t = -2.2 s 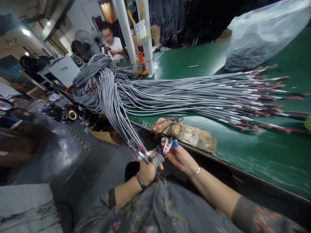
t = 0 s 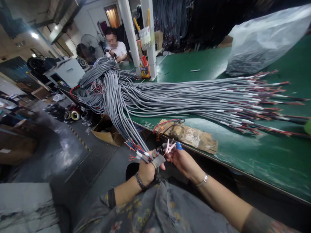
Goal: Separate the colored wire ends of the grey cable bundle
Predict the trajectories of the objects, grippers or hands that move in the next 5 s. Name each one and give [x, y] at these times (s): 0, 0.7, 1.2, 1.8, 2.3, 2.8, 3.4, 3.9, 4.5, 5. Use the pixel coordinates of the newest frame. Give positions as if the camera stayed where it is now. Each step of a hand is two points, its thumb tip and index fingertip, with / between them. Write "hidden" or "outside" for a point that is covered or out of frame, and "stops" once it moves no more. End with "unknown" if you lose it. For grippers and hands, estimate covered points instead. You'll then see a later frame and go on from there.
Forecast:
left hand: [163, 155]/[163, 166] [165, 155]/[165, 167] [165, 158]/[163, 167] [162, 154]/[162, 167] [160, 155]/[161, 167] [161, 154]/[159, 164] [164, 154]/[163, 163] [164, 156]/[163, 165] [160, 159]/[159, 166] [163, 162]/[157, 172]
right hand: [173, 142]/[165, 149] [179, 140]/[166, 144] [174, 143]/[167, 146] [161, 155]/[161, 157] [161, 156]/[161, 157] [164, 159]/[164, 158] [174, 140]/[164, 145] [172, 140]/[165, 144] [173, 157]/[168, 158] [167, 164]/[166, 158]

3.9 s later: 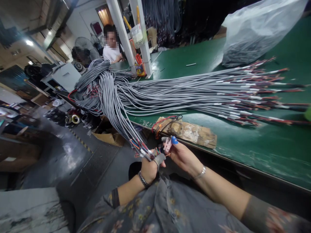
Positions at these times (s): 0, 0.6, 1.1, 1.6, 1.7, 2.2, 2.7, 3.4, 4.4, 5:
grey cable bundle with colored wire ends: [136, 137] [135, 138] [136, 140] [136, 141] [134, 140] [136, 140] [129, 138] [136, 143] [137, 141] [135, 140]
left hand: [163, 154]/[163, 163] [160, 157]/[160, 164] [163, 161]/[157, 170] [163, 161]/[158, 169] [161, 161]/[157, 168] [162, 159]/[154, 165] [151, 154]/[149, 164] [160, 160]/[157, 166] [165, 153]/[161, 160] [157, 155]/[156, 162]
right hand: [170, 137]/[164, 141] [172, 154]/[168, 156] [167, 162]/[166, 155] [164, 165]/[166, 161] [165, 166]/[165, 161] [174, 166]/[172, 163] [171, 172]/[169, 171] [172, 142]/[170, 150] [172, 136]/[164, 142] [175, 136]/[168, 145]

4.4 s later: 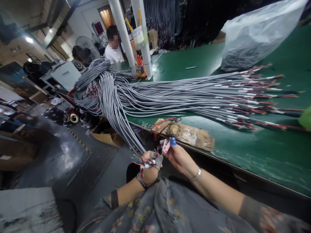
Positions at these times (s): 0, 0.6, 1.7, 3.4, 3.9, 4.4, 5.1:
grey cable bundle with colored wire ends: [136, 142] [133, 141] [137, 149] [134, 141] [137, 139] [135, 142] [133, 139]
left hand: [163, 154]/[159, 161] [156, 156]/[154, 163] [170, 178]/[167, 173] [158, 161]/[157, 152] [159, 165]/[160, 156] [157, 160]/[161, 156] [155, 158]/[157, 162]
right hand: [170, 138]/[162, 143] [174, 138]/[166, 147] [172, 184]/[160, 175] unknown

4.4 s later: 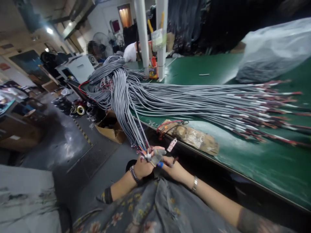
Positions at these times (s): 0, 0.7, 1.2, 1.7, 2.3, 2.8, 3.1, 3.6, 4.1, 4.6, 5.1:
grey cable bundle with colored wire ends: [141, 137] [139, 134] [140, 138] [139, 135] [137, 131] [138, 130] [138, 130] [140, 134] [140, 132] [143, 135] [143, 136]
left hand: [162, 155]/[165, 153] [159, 154]/[159, 159] [168, 166]/[161, 166] [162, 159]/[160, 162] [159, 152]/[155, 158] [161, 152]/[158, 158] [162, 153]/[157, 158] [166, 156]/[159, 162] [164, 156]/[158, 160] [170, 156]/[165, 159] [169, 156]/[164, 160]
right hand: [156, 162]/[158, 167] [161, 165]/[157, 156] [160, 157]/[163, 157] [161, 156]/[163, 159] [161, 155]/[162, 159] [163, 159]/[164, 162] [167, 159]/[166, 161] [164, 154]/[165, 158] [177, 146]/[172, 152] [179, 141]/[172, 149] [176, 138]/[167, 141]

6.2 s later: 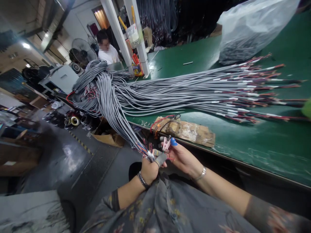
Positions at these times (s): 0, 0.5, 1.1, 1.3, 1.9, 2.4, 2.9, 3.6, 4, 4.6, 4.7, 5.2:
left hand: [167, 153]/[164, 162] [167, 156]/[163, 165] [166, 154]/[162, 161] [165, 154]/[162, 162] [161, 156]/[159, 162] [162, 152]/[161, 158] [164, 152]/[162, 160] [163, 158]/[160, 165] [164, 159]/[161, 168] [167, 152]/[165, 160] stops
right hand: [170, 139]/[161, 142] [171, 136]/[162, 141] [173, 138]/[163, 144] [173, 139]/[162, 144] [170, 138]/[163, 141] [172, 139]/[166, 145] [171, 138]/[161, 140] [163, 157]/[162, 157] [163, 152]/[166, 156] [172, 138]/[158, 143] stops

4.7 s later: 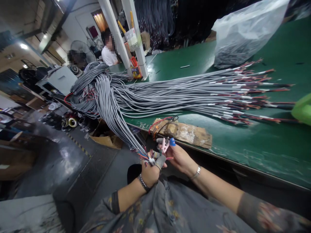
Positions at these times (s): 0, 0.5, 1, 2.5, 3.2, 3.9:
grey cable bundle with colored wire ends: [136, 143] [135, 143] [134, 144] [130, 141] [132, 145] [130, 140]
left hand: [166, 155]/[164, 162] [167, 155]/[163, 162] [165, 157]/[161, 165] [158, 156]/[158, 163] [163, 161]/[161, 170] [157, 157]/[158, 163]
right hand: [170, 139]/[156, 143] [169, 139]/[157, 143] [171, 142]/[160, 149] [159, 158]/[161, 160] [157, 157]/[160, 160] [163, 155]/[164, 160]

